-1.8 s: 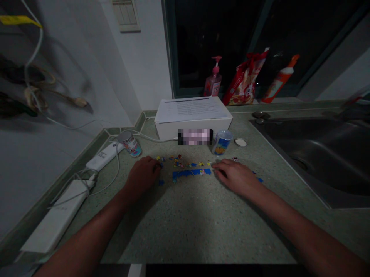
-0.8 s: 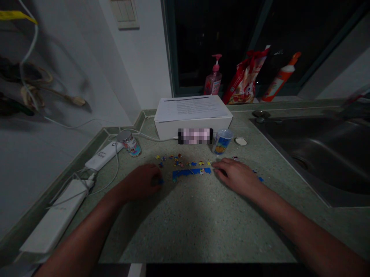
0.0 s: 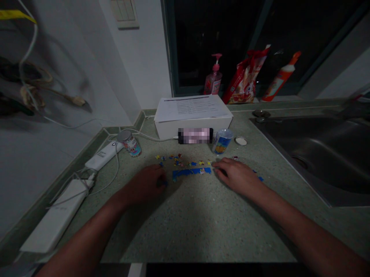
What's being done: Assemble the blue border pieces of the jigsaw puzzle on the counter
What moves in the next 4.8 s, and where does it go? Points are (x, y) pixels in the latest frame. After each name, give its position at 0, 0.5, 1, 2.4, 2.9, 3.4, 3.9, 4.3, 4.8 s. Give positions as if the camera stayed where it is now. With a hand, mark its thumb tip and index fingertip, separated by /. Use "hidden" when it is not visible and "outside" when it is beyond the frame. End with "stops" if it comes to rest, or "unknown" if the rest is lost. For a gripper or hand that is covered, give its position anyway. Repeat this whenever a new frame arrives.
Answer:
left hand: (162, 185)/(163, 184) (159, 171)/(160, 173) (156, 168)/(156, 169) (147, 165)/(151, 166) (147, 166)/(150, 167) (151, 162)/(154, 161) (153, 162)/(156, 161) stops
right hand: (217, 169)/(213, 170) (217, 169)/(213, 170) (217, 169)/(212, 170) (217, 168)/(215, 171) (217, 168)/(215, 171) (212, 167)/(207, 167) (190, 163)/(190, 164) (192, 164)/(191, 165) (192, 163)/(188, 163)

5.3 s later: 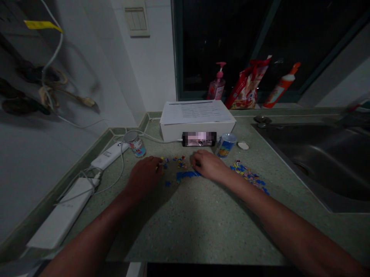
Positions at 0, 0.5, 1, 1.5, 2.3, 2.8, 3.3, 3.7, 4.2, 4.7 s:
green patterned puzzle piece: (193, 165) (193, 191) (195, 194) (194, 193) (190, 194) (189, 195) (181, 190) (179, 186) stops
left hand: (159, 165)/(161, 163) (163, 167)/(166, 165) (164, 168)/(166, 166) (165, 169)/(168, 168) (167, 170)/(170, 169) (168, 171)/(172, 170) (169, 172)/(173, 171) (170, 173)/(175, 172) stops
right hand: (196, 165)/(194, 166) (195, 190)/(194, 192) (199, 193)/(199, 198) (203, 194)/(192, 190) (194, 198)/(191, 195) (194, 198)/(192, 196) (183, 194)/(181, 190) (181, 188)/(181, 185) (182, 188)/(182, 186) (184, 189)/(182, 189)

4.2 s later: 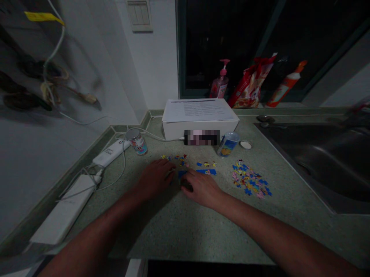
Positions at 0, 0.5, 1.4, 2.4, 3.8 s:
left hand: (172, 172)/(176, 170) (174, 172)/(177, 172) (157, 161)/(158, 163) (162, 153)/(160, 154) (159, 150)/(159, 147)
right hand: (183, 186)/(183, 184) (186, 188)/(184, 187) (228, 164)/(225, 168) (239, 157)/(236, 159) (250, 141)/(253, 129)

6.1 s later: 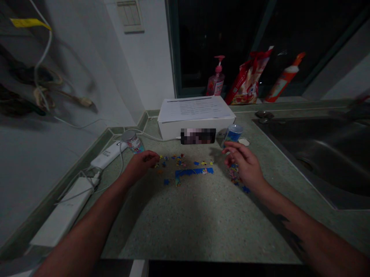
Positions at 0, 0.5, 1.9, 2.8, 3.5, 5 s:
yellow-orange puzzle piece: (161, 172) (161, 172) (161, 173) hidden (180, 204) (178, 197)
left hand: (161, 158)/(158, 160) (157, 158)/(156, 160) (160, 174)/(158, 175) (175, 196)/(181, 199) (177, 204)/(184, 208) (164, 166)/(165, 167)
right hand: (229, 148)/(225, 144) (234, 145)/(231, 142) (232, 146)/(228, 143) (208, 172)/(202, 171) (193, 207)/(188, 205) (183, 201)/(180, 197)

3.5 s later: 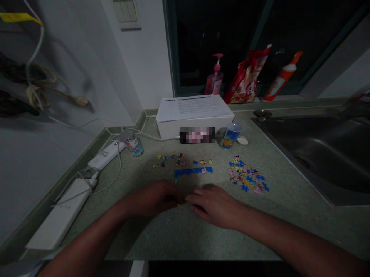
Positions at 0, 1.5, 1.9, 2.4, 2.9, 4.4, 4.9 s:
yellow-orange puzzle piece: (179, 204) (177, 197) (177, 198) (178, 197) (178, 192) stops
left hand: (176, 204)/(183, 208) (162, 166)/(163, 167) stops
right hand: (192, 207)/(187, 204) (182, 201)/(179, 197) (180, 204)/(176, 194) (180, 202)/(177, 195) (181, 197)/(178, 190) (200, 163)/(197, 164) (220, 155)/(219, 157)

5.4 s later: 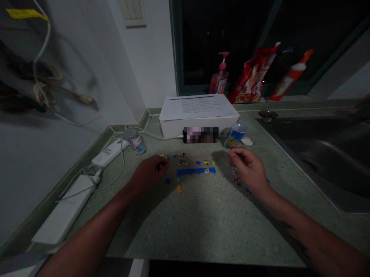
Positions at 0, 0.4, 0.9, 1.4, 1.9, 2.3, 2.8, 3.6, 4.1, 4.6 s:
left hand: (165, 166)/(168, 166) (166, 166)/(168, 167) (180, 191)/(180, 196) (180, 193)/(179, 198) (150, 149)/(149, 152) (147, 146)/(146, 150) (150, 148)/(149, 151) (151, 148)/(150, 152) stops
right hand: (229, 153)/(228, 155) (231, 153)/(230, 153) (232, 152)/(231, 151) (232, 151)/(231, 150) (243, 149)/(241, 148) (247, 148)/(243, 147) (244, 149)/(241, 148) stops

